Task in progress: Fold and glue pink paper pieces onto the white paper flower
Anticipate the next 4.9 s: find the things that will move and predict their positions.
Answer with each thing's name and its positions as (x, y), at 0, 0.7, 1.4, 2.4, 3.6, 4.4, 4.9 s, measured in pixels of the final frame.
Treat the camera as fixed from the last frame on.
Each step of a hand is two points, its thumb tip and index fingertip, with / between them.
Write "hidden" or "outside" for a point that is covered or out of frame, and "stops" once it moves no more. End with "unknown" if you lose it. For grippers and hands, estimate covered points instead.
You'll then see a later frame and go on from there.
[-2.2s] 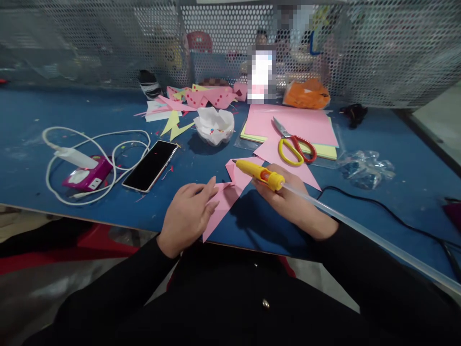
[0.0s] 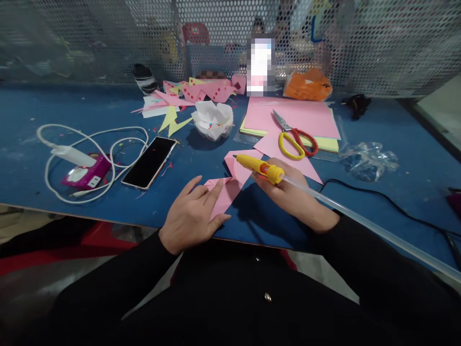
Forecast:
yellow hot glue gun: (264, 169) (270, 163) (274, 159) (270, 167) (267, 171) stops
folded pink paper wings: (231, 184) (232, 180) (225, 173) (232, 175) stops
left hand: (230, 215)/(223, 182) (232, 166)/(224, 166) (220, 161)/(216, 165) (235, 162)/(234, 164) stops
right hand: (255, 174)/(263, 179) (259, 167)/(262, 170) (263, 164)/(269, 169) (256, 172)/(268, 178) (254, 175)/(264, 180) stops

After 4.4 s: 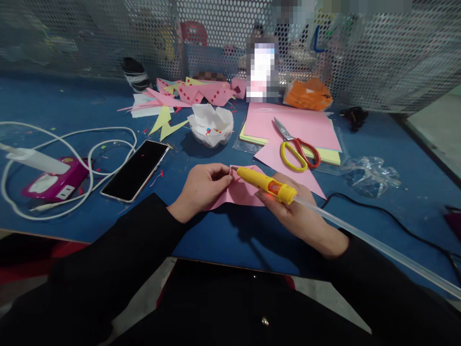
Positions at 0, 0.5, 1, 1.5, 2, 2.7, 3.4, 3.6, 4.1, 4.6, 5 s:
yellow hot glue gun: (273, 187) (273, 186) (273, 187) (274, 185) (281, 179) (285, 174) (284, 174) (289, 171) (287, 172) (296, 165) (291, 166)
folded pink paper wings: (232, 190) (231, 190) (231, 191) (228, 189) (232, 191) (241, 194) (242, 193) (243, 193) (241, 193) (245, 195) (243, 191)
left hand: (235, 177)/(237, 178) (234, 177)/(236, 179) (234, 177)/(235, 178) (233, 173)/(233, 176) (230, 181)/(234, 181) (253, 210)/(245, 183) (259, 218)/(251, 183) (260, 219)/(251, 183) (265, 223)/(253, 182) (265, 211)/(255, 175) (265, 219)/(252, 183)
right hand: (259, 191)/(271, 198) (258, 191)/(271, 198) (258, 191)/(272, 198) (260, 189)/(273, 197) (266, 185)/(272, 190) (272, 177)/(274, 184) (270, 178)/(275, 184) (275, 174)/(274, 180) (273, 175)/(270, 179) (279, 171)/(277, 181) (277, 171)/(272, 178)

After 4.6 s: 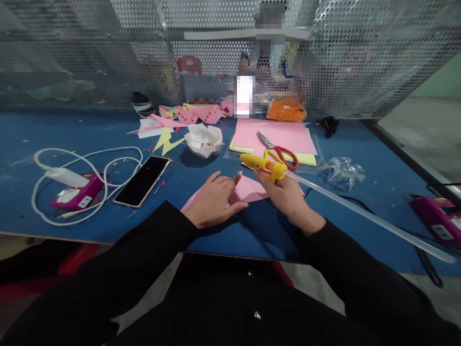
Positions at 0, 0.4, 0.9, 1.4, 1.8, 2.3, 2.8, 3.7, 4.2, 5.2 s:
yellow hot glue gun: (269, 167) (266, 168) (269, 166) (365, 149) (357, 152) (352, 156) (354, 163) stops
left hand: (250, 207)/(242, 179) (251, 214)/(240, 186) (249, 216)/(240, 183) (247, 218)/(241, 184) (246, 218)/(241, 184) (246, 217)/(242, 184) (246, 210)/(239, 179) (227, 221)/(220, 191) (235, 227)/(226, 193) (234, 230)/(227, 194)
right hand: (256, 172)/(257, 181) (254, 173)/(253, 179) (257, 172)/(257, 181) (360, 156)/(371, 157) (353, 155)/(355, 163) (348, 163)/(357, 165) (275, 181)/(268, 162) (243, 204)/(234, 186) (241, 208)/(235, 191) (231, 212)/(229, 187)

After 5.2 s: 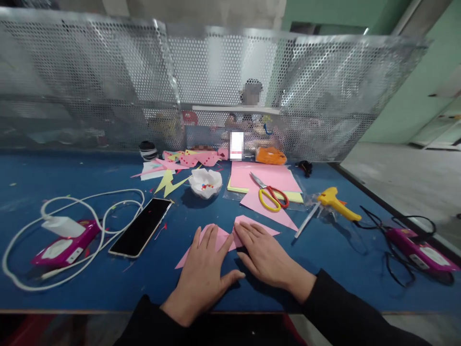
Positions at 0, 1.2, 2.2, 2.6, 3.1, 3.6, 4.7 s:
folded pink paper wings: (230, 240) (230, 241) (230, 242) (230, 242) (231, 239) (233, 241) (239, 247)
left hand: (243, 277)/(232, 235) (242, 270)/(223, 233) (245, 265)/(224, 233) (246, 265)/(231, 231) (247, 266)/(235, 233) (242, 280)/(231, 240) (236, 254)/(237, 253)
right hand: (238, 255)/(233, 228) (239, 253)/(237, 230) (240, 250)/(238, 231) (237, 248)/(234, 226) (238, 250)/(237, 226) (244, 253)/(243, 232) (245, 252)/(246, 254)

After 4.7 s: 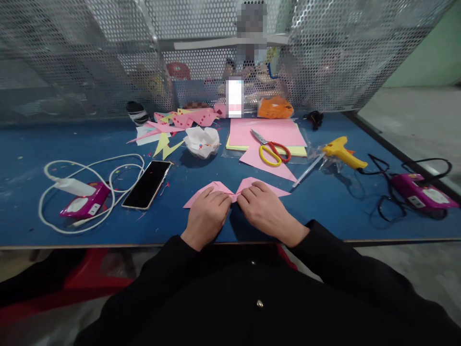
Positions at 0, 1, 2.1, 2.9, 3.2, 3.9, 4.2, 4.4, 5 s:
folded pink paper wings: (235, 197) (239, 207) stops
left hand: (232, 203)/(234, 202) (232, 215)/(235, 215) (237, 211)/(237, 215) (237, 209)/(233, 215) (237, 210)/(236, 212) (251, 235)/(244, 214) (254, 238)/(247, 212) (255, 239)/(249, 215) (263, 240)/(255, 212)
right hand: (241, 201)/(242, 203) (246, 211)/(243, 213) (245, 208)/(246, 213) (247, 210)/(249, 215) (248, 209)/(250, 214) (254, 209)/(256, 214) (256, 209)/(258, 214) (261, 209)/(262, 212) (268, 209)/(268, 213)

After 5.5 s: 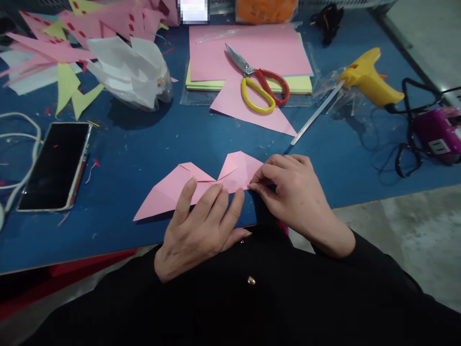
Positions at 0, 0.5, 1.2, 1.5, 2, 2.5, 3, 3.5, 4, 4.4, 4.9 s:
folded pink paper wings: (218, 185) (218, 185) (218, 185) (218, 185) (218, 185) (218, 185) (218, 185) (218, 184) (215, 185) (214, 177) (214, 177)
left hand: (250, 228)/(241, 191) (253, 228)/(243, 191) (252, 228)/(243, 189) (251, 227)/(243, 189) (250, 226)/(243, 188) (250, 225)/(242, 190) (250, 225)/(243, 189) (251, 225)/(244, 190) (201, 195)/(206, 196) (198, 183)/(200, 191) (191, 183)/(190, 190)
right hand: (255, 181)/(255, 186) (260, 178)/(264, 181) (263, 179)/(269, 181) (269, 176)/(273, 178) (282, 170)/(287, 172) (272, 211)/(269, 186) (257, 243)/(257, 186) (274, 216)/(285, 169) (262, 180)/(249, 183) (220, 210)/(204, 193) (217, 213)/(201, 191)

